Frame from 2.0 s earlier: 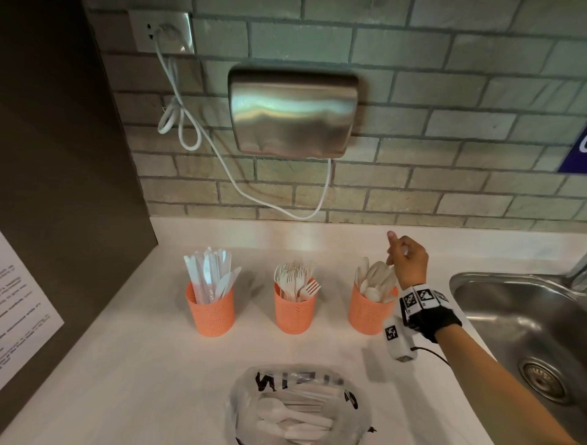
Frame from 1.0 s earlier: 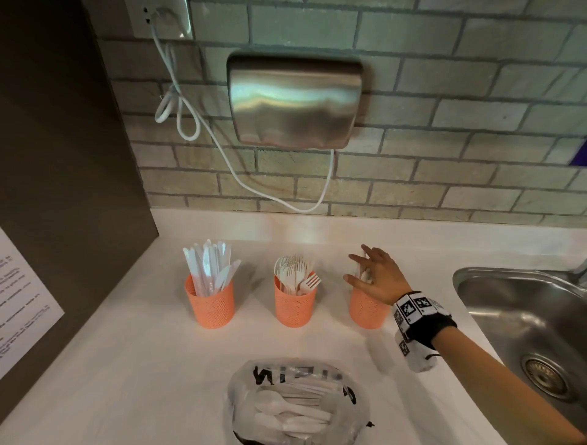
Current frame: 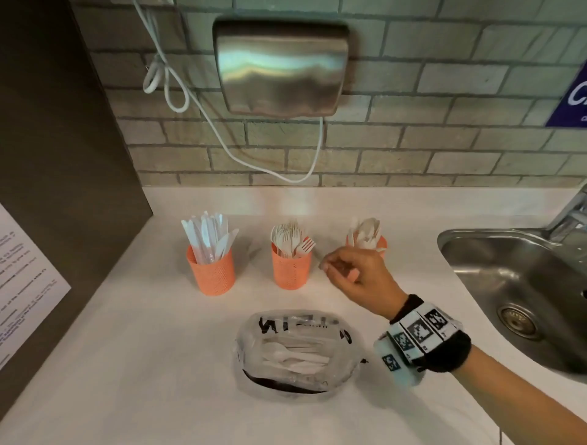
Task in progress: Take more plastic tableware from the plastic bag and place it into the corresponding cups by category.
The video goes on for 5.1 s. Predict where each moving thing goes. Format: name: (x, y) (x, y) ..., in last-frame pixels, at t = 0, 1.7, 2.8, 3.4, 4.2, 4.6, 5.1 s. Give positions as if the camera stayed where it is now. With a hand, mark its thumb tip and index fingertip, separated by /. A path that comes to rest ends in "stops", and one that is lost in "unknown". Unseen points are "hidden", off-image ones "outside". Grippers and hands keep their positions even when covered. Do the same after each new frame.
clear plastic bag with black lettering: (299, 352) (299, 352) (277, 336) (276, 330) (278, 349) (286, 351) (286, 351)
bunch of white plastic cutlery: (294, 358) hidden (274, 340) (274, 328) (330, 244) (312, 233) (316, 252)

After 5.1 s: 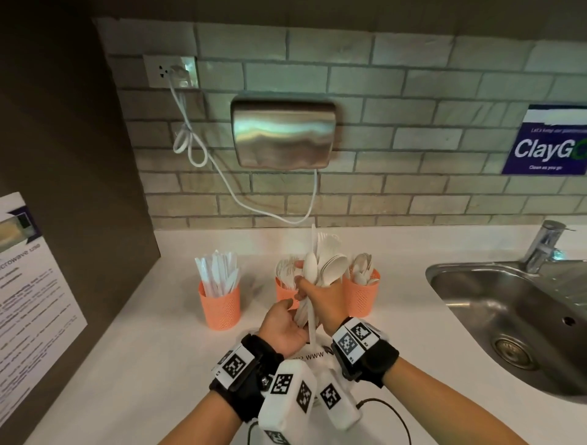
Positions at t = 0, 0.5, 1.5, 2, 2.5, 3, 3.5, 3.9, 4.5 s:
bunch of white plastic cutlery: (318, 278) (326, 268) (326, 295) (321, 300) (309, 294) (323, 286) (321, 284) (308, 282) (309, 296)
white plastic knife: hidden hidden (307, 287) (275, 267) (241, 273) (210, 263) hidden hidden hidden
white plastic fork: hidden hidden hidden hidden hidden hidden hidden (292, 277) (249, 253)
left hand: (297, 299)/(319, 301) (298, 297)/(318, 304) (311, 276)/(305, 287) (265, 247)/(276, 249) (234, 260)/(227, 243) (205, 232)/(207, 218) (212, 275)/(207, 255) (289, 272)/(294, 277) (251, 234)/(264, 232)
right hand: (299, 278)/(298, 267) (304, 258)/(306, 273) (308, 306)/(310, 305) (300, 313)/(294, 310) (308, 301)/(315, 291) (306, 288)/(294, 284) (309, 288)/(289, 279) (295, 284)/(289, 285) (296, 305)/(276, 287)

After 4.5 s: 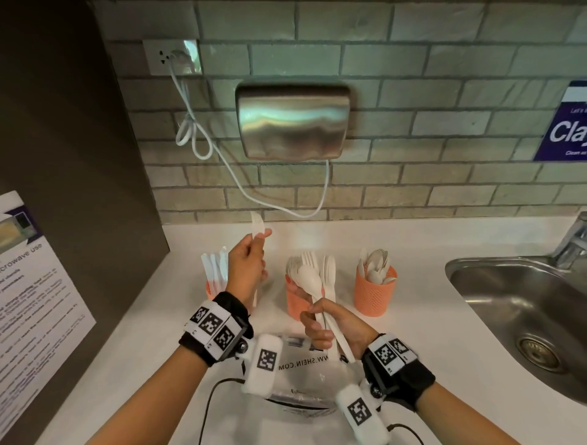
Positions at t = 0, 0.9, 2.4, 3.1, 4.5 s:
bunch of white plastic cutlery: (321, 300) (325, 310) (372, 289) (383, 275) (408, 235)
white plastic fork: (257, 252) (276, 274) (286, 252) (307, 265) hidden
left hand: (258, 232)/(272, 230) (299, 271)/(306, 267) (295, 243)/(293, 271) (320, 264)/(315, 261) (318, 257)/(315, 235)
right hand: (307, 310)/(285, 289) (311, 329)/(307, 318) (353, 280)/(359, 295) (366, 267)/(374, 277) (387, 226)/(391, 236)

